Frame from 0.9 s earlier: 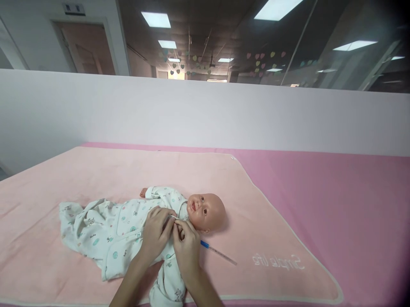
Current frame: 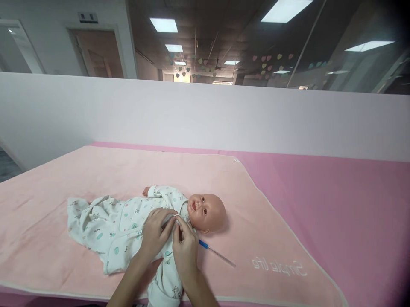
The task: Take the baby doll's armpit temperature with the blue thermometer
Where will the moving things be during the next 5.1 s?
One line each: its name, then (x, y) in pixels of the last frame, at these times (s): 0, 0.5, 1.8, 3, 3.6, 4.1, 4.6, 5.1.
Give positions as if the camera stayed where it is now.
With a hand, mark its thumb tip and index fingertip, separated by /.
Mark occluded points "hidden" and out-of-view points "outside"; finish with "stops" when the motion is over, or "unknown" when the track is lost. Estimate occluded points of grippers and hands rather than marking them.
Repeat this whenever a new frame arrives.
left hand: (173, 217)/(177, 215) (171, 223)/(173, 215) (151, 227)/(159, 226) (154, 221)/(157, 227) (138, 230)/(142, 226) (136, 226)/(140, 224) (135, 222)/(139, 222) (136, 222)/(141, 224)
right hand: (178, 224)/(174, 216) (178, 222)/(175, 224) (165, 232)/(160, 223) (157, 224)/(159, 225) (158, 228)/(158, 229) (138, 236)/(140, 236) (140, 230)/(138, 229) (139, 229)/(138, 229)

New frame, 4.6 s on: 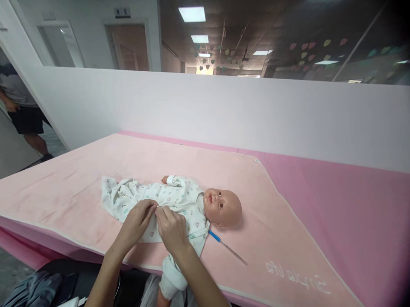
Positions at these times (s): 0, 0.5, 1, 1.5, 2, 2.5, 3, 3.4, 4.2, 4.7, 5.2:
blue-tipped thermometer: (227, 246) (227, 246) (227, 246) (227, 246) (227, 246) (227, 246) (227, 246) (227, 246) (229, 248) (237, 249) (202, 191)
left hand: (156, 205)/(159, 206) (157, 205)/(161, 208) (157, 206)/(158, 211) (155, 209)/(158, 213) (159, 214)/(162, 217) (158, 211)/(163, 207) (157, 210)/(164, 205) (158, 212)/(165, 208) (193, 203)/(195, 203) (187, 176)/(188, 180) (182, 174)/(186, 179)
right hand: (160, 212)/(157, 212) (159, 211)/(158, 212) (159, 211)/(159, 207) (161, 211)/(159, 211) (165, 215)/(161, 214) (162, 213)/(161, 212) (162, 210)/(163, 206) (165, 209)/(163, 208) (244, 247)/(244, 245) (255, 261)/(251, 261) (219, 192)/(216, 200)

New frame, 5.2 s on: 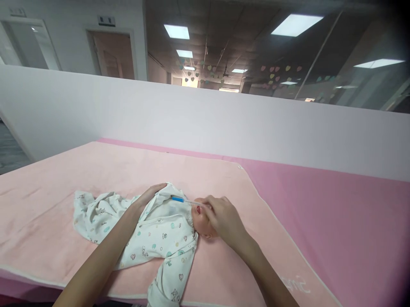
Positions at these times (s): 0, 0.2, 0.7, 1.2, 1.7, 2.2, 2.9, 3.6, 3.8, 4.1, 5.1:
left hand: (168, 184)/(173, 189) (167, 185)/(173, 190) (165, 194)/(175, 185) (164, 199)/(172, 197) (164, 200)/(169, 198) (166, 199)/(170, 198) (166, 199)/(170, 198) (167, 198)/(170, 197) (166, 198)/(170, 196) (166, 198)/(170, 196) (167, 196)/(173, 190)
right hand: (206, 202)/(203, 210) (187, 191)/(189, 197) (187, 193)/(186, 197) (184, 198)/(180, 199) (183, 199)/(181, 205) (192, 199)/(192, 208) (201, 194)/(197, 199) (208, 179)/(202, 179) (203, 191)/(197, 193) (202, 189)/(198, 192) (201, 194)/(196, 197)

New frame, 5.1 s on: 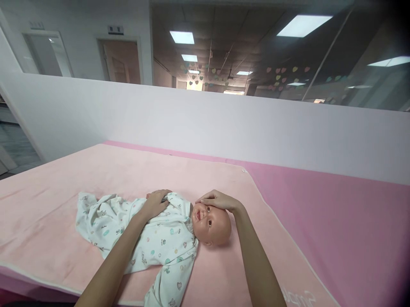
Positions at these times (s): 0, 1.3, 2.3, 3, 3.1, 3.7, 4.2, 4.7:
blue-tipped thermometer: hidden hidden (194, 176) (201, 177) (200, 178) (197, 178) (201, 182) (210, 176)
left hand: (167, 200)/(173, 193) (174, 191)/(174, 197) (175, 196)/(176, 197) (178, 213)/(178, 214) stops
right hand: (201, 199)/(196, 202) (186, 203)/(182, 207) (214, 176)/(212, 173) (215, 175)/(215, 172) (215, 175)/(214, 172) (214, 176)/(213, 172) (215, 172)/(214, 175) (222, 169)/(227, 175)

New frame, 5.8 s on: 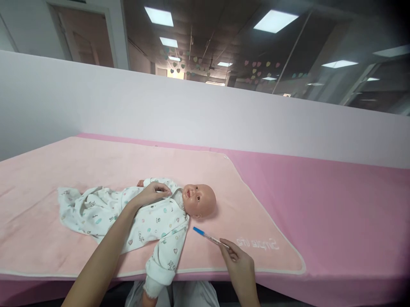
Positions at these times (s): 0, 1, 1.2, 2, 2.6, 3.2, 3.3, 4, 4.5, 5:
white patterned baby onesie: (133, 221) (136, 216) (135, 216) (135, 217) (137, 217) (139, 216) (139, 216) (142, 216) (143, 216) (142, 213)
left hand: (172, 193)/(171, 195) (171, 193)/(174, 196) (172, 195)/(173, 197) (171, 199)/(173, 197) (170, 196)/(173, 194) (170, 197)/(175, 194) (168, 198)/(173, 191) (155, 197)/(158, 195) (158, 195)/(161, 196) (157, 196)/(161, 198)
right hand: (220, 241)/(219, 240) (175, 199)/(173, 194) (173, 199)/(169, 196) (174, 200)/(172, 196) (170, 200)/(170, 196) (171, 201)/(168, 198) (171, 201)/(168, 200) (156, 201)/(150, 202) (157, 207)/(154, 205) (158, 201)/(153, 202)

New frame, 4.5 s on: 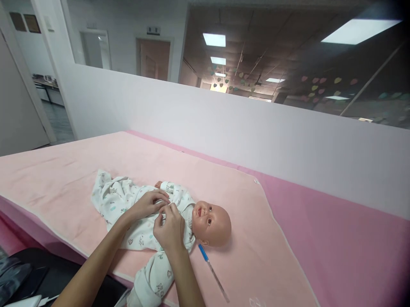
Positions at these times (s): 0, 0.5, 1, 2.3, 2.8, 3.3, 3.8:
left hand: (168, 202)/(170, 204) (165, 204)/(169, 207) (162, 209)/(170, 207) (163, 210)/(165, 211) (161, 207)/(165, 201) (147, 212)/(154, 205) (143, 212)/(150, 200)
right hand: (163, 215)/(161, 212) (165, 209)/(161, 209) (165, 209)/(161, 205) (166, 208)/(161, 206) (163, 215)/(155, 207) (150, 213)/(145, 206) (149, 215)/(146, 212)

